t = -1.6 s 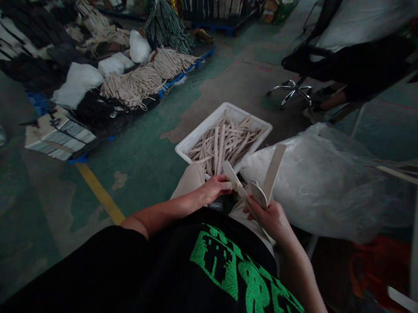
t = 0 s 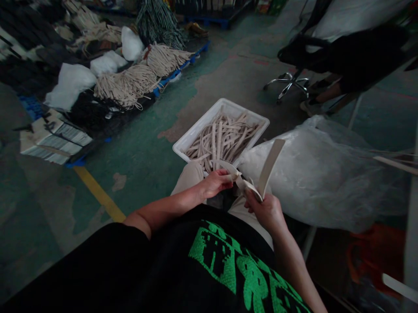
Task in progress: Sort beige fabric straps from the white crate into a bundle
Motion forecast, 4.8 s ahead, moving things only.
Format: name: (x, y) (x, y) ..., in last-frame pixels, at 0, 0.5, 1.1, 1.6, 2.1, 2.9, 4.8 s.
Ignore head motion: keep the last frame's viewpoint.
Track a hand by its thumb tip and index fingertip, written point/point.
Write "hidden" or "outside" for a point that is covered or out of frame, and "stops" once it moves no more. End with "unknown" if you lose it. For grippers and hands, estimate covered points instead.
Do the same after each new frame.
bunch of beige straps: (263, 184) (270, 194) (257, 184) (254, 220) (274, 223) (315, 195) (291, 203)
beige fabric strap: (242, 183) (243, 186) (239, 189) (238, 188) (245, 189) (219, 216) (219, 189)
clear plastic sleeve: (223, 167) (223, 168) (229, 175) (229, 176) (235, 179) (247, 168) (204, 167)
left hand: (236, 177)/(232, 176) (231, 172)/(227, 173) (243, 190)/(239, 186) (236, 181)/(232, 182) (231, 173)/(240, 177) (241, 182)/(243, 184) (214, 154)/(213, 155)
right hand: (245, 191)/(247, 207) (256, 207)/(258, 216) (242, 194)/(245, 207) (250, 211)/(243, 204) (258, 205)/(254, 200) (275, 202)/(268, 198) (261, 202)/(257, 198)

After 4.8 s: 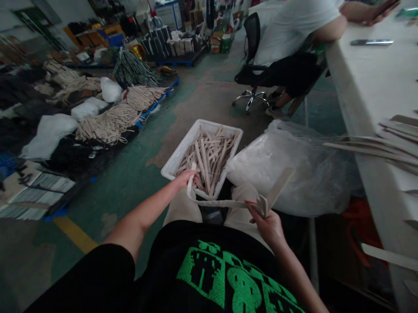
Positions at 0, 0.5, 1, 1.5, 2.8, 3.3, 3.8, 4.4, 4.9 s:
bunch of beige straps: (271, 198) (238, 201) (252, 205) (251, 205) (247, 195) (249, 195) (247, 193) (238, 175) (292, 164)
clear plastic sleeve: hidden hidden hidden (232, 166) hidden hidden hidden (217, 184) (231, 178)
right hand: (246, 204)/(244, 202) (245, 207)/(238, 199) (252, 204)/(247, 200) (251, 206)/(246, 200) (247, 200)/(244, 198) (252, 202)/(246, 197) (248, 200)/(244, 198) (225, 183)/(226, 187) (271, 160)/(274, 165)

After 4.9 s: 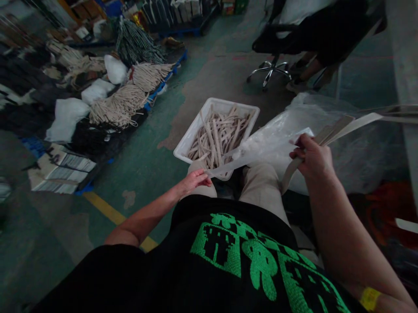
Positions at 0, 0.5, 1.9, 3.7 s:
bunch of beige straps: (327, 137) (292, 123) (240, 171) (244, 164)
clear plastic sleeve: (251, 155) (243, 146) (225, 163) (208, 159)
right hand: (300, 135)/(303, 140) (273, 127)/(266, 139) (230, 185)/(234, 195) (236, 176)/(242, 188)

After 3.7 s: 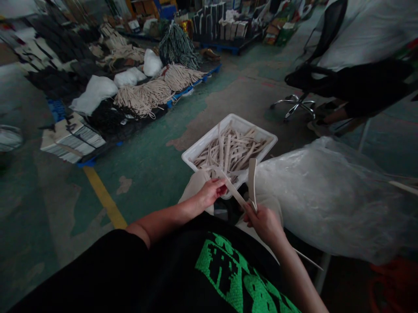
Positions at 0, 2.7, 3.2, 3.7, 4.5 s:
bunch of beige straps: (252, 191) hidden (347, 177) outside outside
beige fabric strap: (235, 193) hidden (333, 163) (413, 165) hidden
clear plastic sleeve: (217, 175) hidden hidden hidden outside

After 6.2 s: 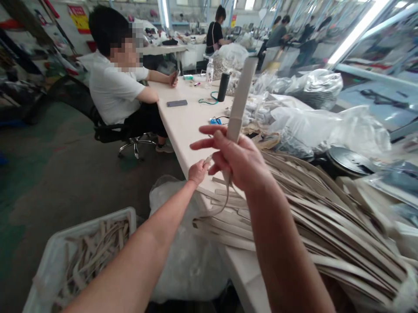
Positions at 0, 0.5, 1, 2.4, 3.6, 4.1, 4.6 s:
bunch of beige straps: (234, 130) (179, 259) outside outside outside outside outside
clear plastic sleeve: (208, 161) (142, 288) outside outside hidden hidden hidden
left hand: (211, 162)/(210, 165) (141, 295)/(157, 288) outside outside outside unknown
right hand: (218, 127)/(205, 131) (154, 280)/(161, 269) outside outside outside outside outside

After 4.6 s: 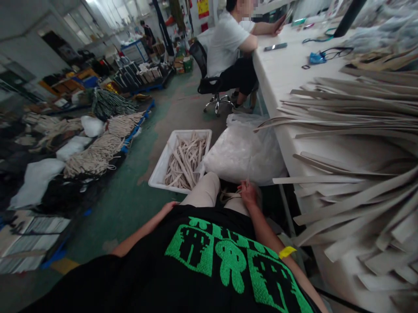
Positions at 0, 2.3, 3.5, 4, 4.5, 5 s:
bunch of beige straps: (238, 191) hidden (201, 136) (196, 137) (205, 166) (194, 174)
clear plastic sleeve: hidden (199, 169) (185, 163) (187, 172) (172, 175) (183, 170)
left hand: (182, 200)/(180, 203) (194, 174)/(192, 176) (180, 184)/(183, 186) (188, 197)/(186, 202) (176, 166)/(179, 171) (181, 167)/(184, 172)

